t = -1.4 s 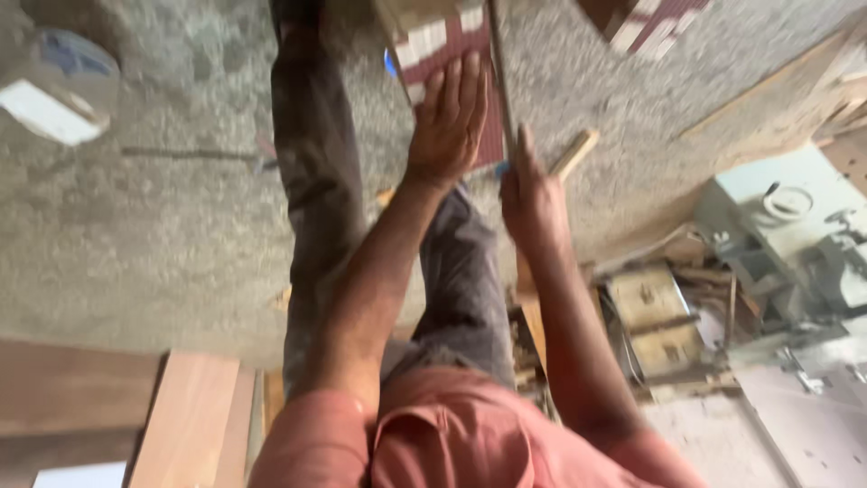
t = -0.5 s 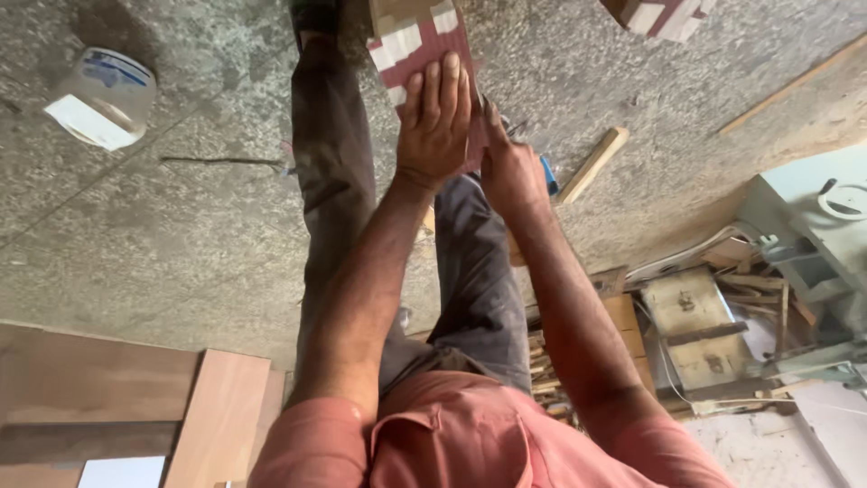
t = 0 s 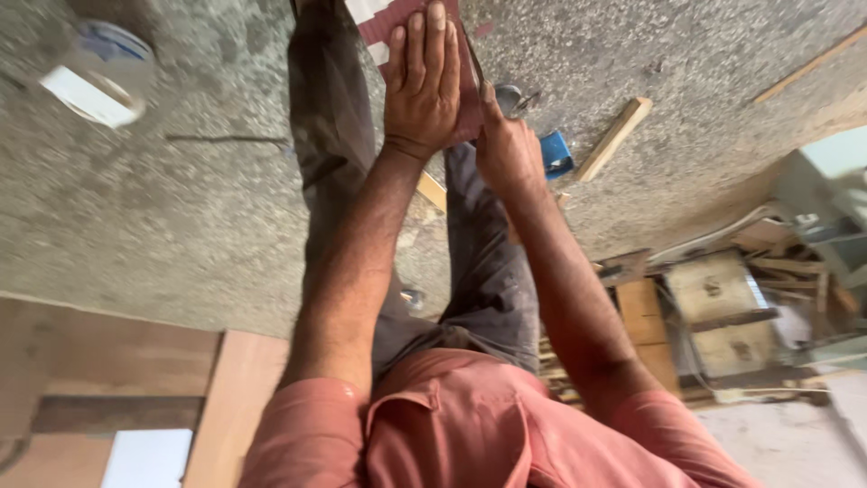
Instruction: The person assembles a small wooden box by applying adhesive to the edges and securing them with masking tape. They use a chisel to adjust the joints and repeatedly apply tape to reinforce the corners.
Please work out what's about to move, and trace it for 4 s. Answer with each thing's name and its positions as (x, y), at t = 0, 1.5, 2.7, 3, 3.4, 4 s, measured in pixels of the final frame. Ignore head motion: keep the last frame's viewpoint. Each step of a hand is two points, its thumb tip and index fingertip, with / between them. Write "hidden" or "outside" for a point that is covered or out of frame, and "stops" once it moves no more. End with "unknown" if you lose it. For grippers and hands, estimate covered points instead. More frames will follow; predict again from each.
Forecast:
wooden box with maroon laminate face: (413, 47) (410, 96) (415, 247) (395, 211) (390, 183) (387, 204)
metal file with wooden handle: (477, 70) (583, 136) (583, 190) (583, 190) (583, 190) hidden
left hand: (448, 72)/(444, 28) (405, 134)/(373, 117) (397, 263)/(375, 245) (379, 223)/(360, 208) (370, 204)/(344, 179) (377, 226)/(351, 224)
right hand: (489, 140)/(492, 83) (575, 173)/(589, 142) (455, 259)/(461, 238) (437, 227)/(443, 211) (445, 187)/(437, 162) (409, 173)/(409, 156)

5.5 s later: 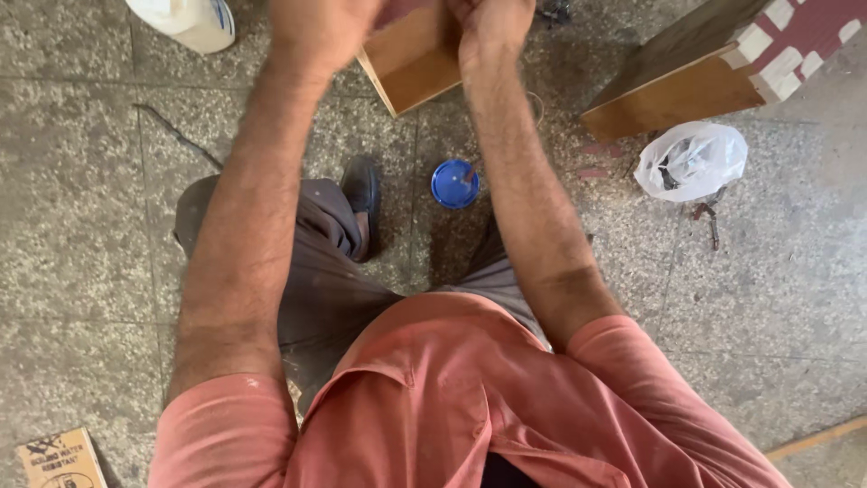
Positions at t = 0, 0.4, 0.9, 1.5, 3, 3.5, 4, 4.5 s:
roll of masking tape: (531, 108) (531, 108) (527, 88) (541, 91) (495, 9) (475, 20) (494, 34) (438, 135)

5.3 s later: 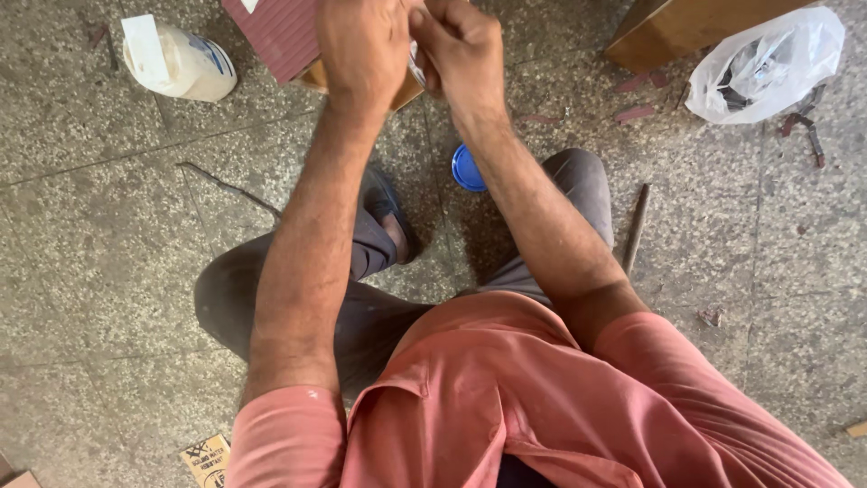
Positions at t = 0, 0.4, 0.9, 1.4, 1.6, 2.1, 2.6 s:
wooden box with maroon laminate face: (314, 41) (353, 45) (350, 45) (359, 40) (390, 59) (393, 51) (395, 49)
roll of masking tape: (420, 64) (410, 53) (423, 68) (427, 134) (427, 117) (397, 97) hidden
left hand: outside/(400, 9) outside (429, 20)/outside (410, 16)/outside (384, 55)/(353, 9) (381, 22)/(376, 42) (374, 21)/(337, 7)
right hand: (416, 20)/(413, 35) (413, 28)/(410, 36) (417, 28)/(408, 41) (430, 100)/(421, 98) (429, 88)/(426, 97) (392, 59)/(390, 68) (387, 57)/(386, 63)

